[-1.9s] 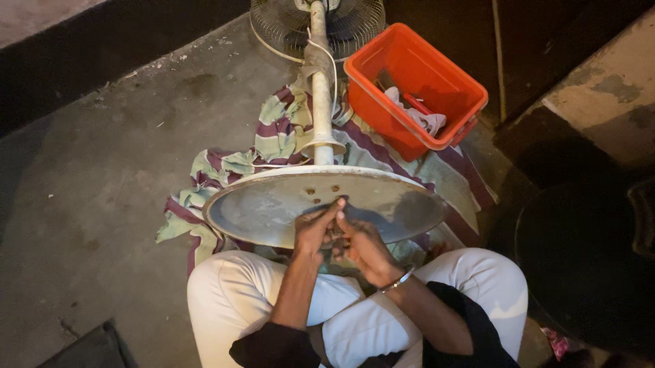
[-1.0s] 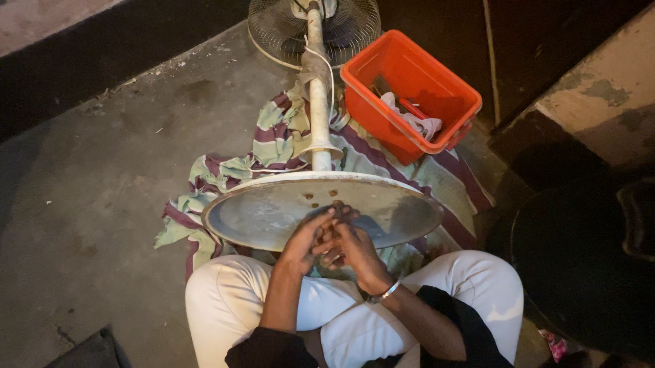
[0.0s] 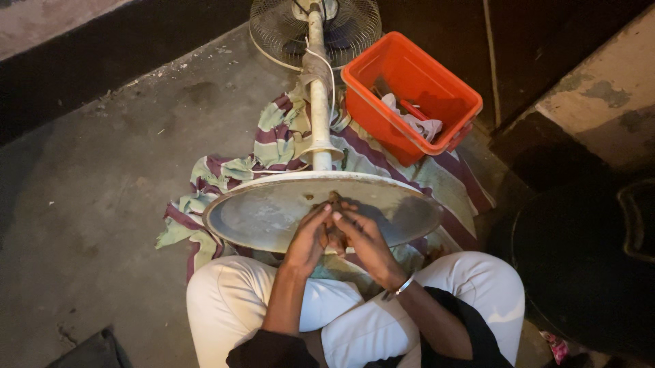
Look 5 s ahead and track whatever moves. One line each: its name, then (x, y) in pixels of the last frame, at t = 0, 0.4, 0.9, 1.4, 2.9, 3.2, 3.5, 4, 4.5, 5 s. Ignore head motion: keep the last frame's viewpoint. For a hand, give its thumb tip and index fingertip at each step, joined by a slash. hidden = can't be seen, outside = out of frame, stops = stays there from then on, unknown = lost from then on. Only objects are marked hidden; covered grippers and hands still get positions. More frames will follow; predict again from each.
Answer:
left hand: (326, 205)/(347, 204) (331, 207)/(345, 206) (328, 203)/(345, 203) (326, 204)/(337, 209) (325, 204)/(341, 202) (326, 200)/(344, 201) (322, 202)/(336, 203) (322, 201)/(338, 200) (319, 204)/(329, 202) (326, 201)/(335, 202)
right hand: (337, 216)/(327, 221) (341, 213)/(327, 218) (345, 213)/(332, 214) (347, 208)/(328, 220) (341, 210)/(328, 216) (339, 209)/(325, 215) (342, 208)/(327, 209) (337, 214)/(326, 212) (341, 207)/(326, 209) (337, 214)/(328, 215)

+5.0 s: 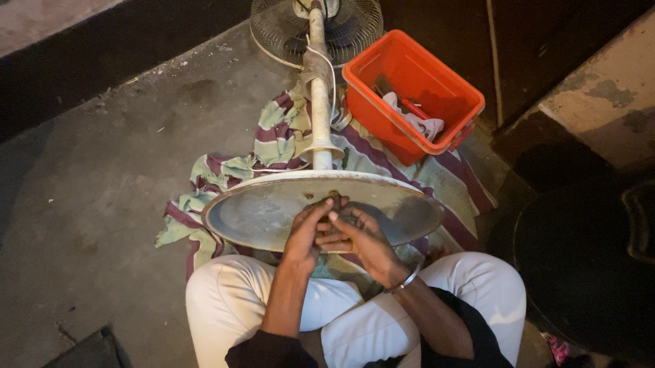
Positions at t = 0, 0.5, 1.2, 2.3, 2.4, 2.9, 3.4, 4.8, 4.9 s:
rusty metal socket spanner: (335, 206) (336, 217) (336, 210) (336, 216) (336, 217) (335, 224) (326, 229) (321, 222) (321, 221)
left hand: (327, 203)/(336, 204) (326, 206)/(340, 206) (326, 203)/(346, 207) (325, 201)/(345, 203) (326, 201)/(345, 205) (333, 209)/(331, 222) (322, 221)/(330, 229) (318, 213)/(324, 217) (320, 214)/(326, 217)
right hand: (338, 216)/(329, 217) (345, 214)/(333, 213) (338, 218)/(328, 221) (346, 216)/(332, 218) (345, 216)/(331, 218) (345, 216)/(323, 234) (326, 235)/(316, 244) (324, 229)/(313, 232) (320, 232)/(312, 236)

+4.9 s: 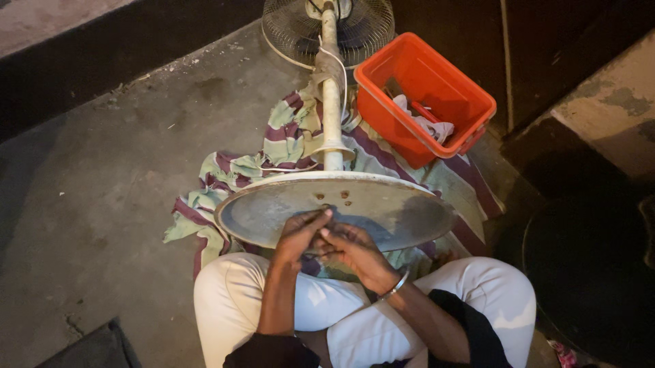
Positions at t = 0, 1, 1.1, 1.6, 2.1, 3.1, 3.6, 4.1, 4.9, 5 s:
right hand: (327, 232)/(318, 236) (340, 221)/(324, 227) (337, 223)/(324, 225) (327, 230)/(320, 228) (329, 230)/(326, 230) (333, 227)/(321, 233) (328, 230)/(323, 238) stops

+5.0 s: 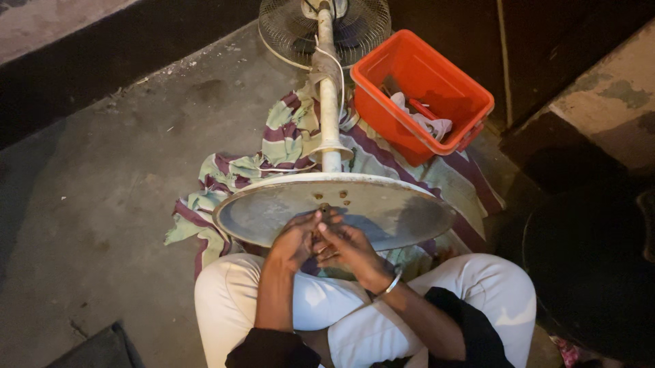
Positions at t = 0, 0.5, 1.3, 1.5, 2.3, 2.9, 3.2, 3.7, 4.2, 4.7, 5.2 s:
left hand: (317, 211)/(332, 213) (326, 214)/(326, 217) (329, 226)/(321, 222) (326, 220)/(324, 221) (316, 216)/(327, 219) (315, 213)/(331, 215) (316, 211)/(331, 213) (321, 214)/(327, 213) (316, 216)/(328, 218) (319, 215)/(328, 222) (323, 214)/(325, 217)
right hand: (326, 228)/(319, 238) (331, 226)/(317, 235) (325, 237)/(313, 247) (323, 240)/(310, 249) (318, 234)/(310, 243) (319, 235)/(313, 240) stops

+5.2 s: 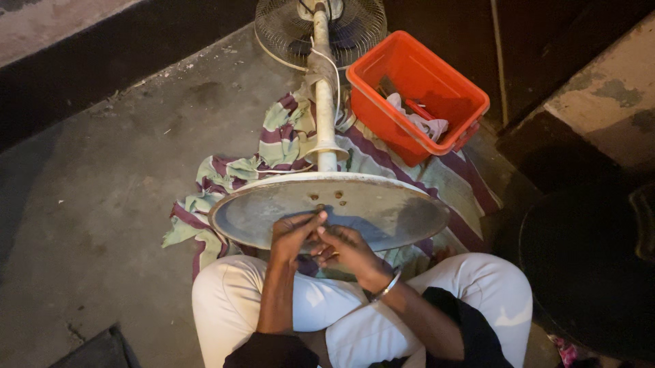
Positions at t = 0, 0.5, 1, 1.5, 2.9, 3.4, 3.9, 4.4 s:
rusty metal socket spanner: (319, 224) (321, 221) (320, 225) (318, 225) (318, 220) (316, 223) (312, 223) (302, 227)
left hand: (321, 214)/(324, 217) (319, 214)/(323, 217) (313, 216)/(326, 219) (317, 217)/(323, 219) (311, 210)/(315, 211) (308, 213)/(319, 211) (306, 216)/(321, 215) (296, 216)/(309, 215)
right hand: (322, 230)/(314, 241) (323, 228)/(313, 242) (326, 228)/(313, 238) (326, 229)/(315, 237) (370, 274)/(356, 248) (369, 274)/(353, 247) (345, 291)/(359, 276) (356, 269)/(342, 250)

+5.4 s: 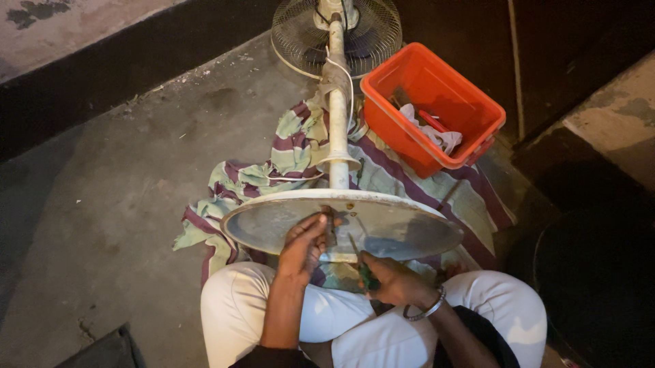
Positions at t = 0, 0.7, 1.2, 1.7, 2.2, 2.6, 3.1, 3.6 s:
green-handled screwdriver: (362, 267) (359, 248) (333, 273) (336, 278) (328, 272) (333, 273) (330, 273) (335, 267)
right hand: (364, 294)/(359, 261) (342, 250)/(345, 225) (345, 251)/(329, 241) (338, 252)/(320, 243) (342, 249)/(331, 240) (340, 254)/(328, 241) (341, 247)/(334, 243) (350, 248)/(342, 238)

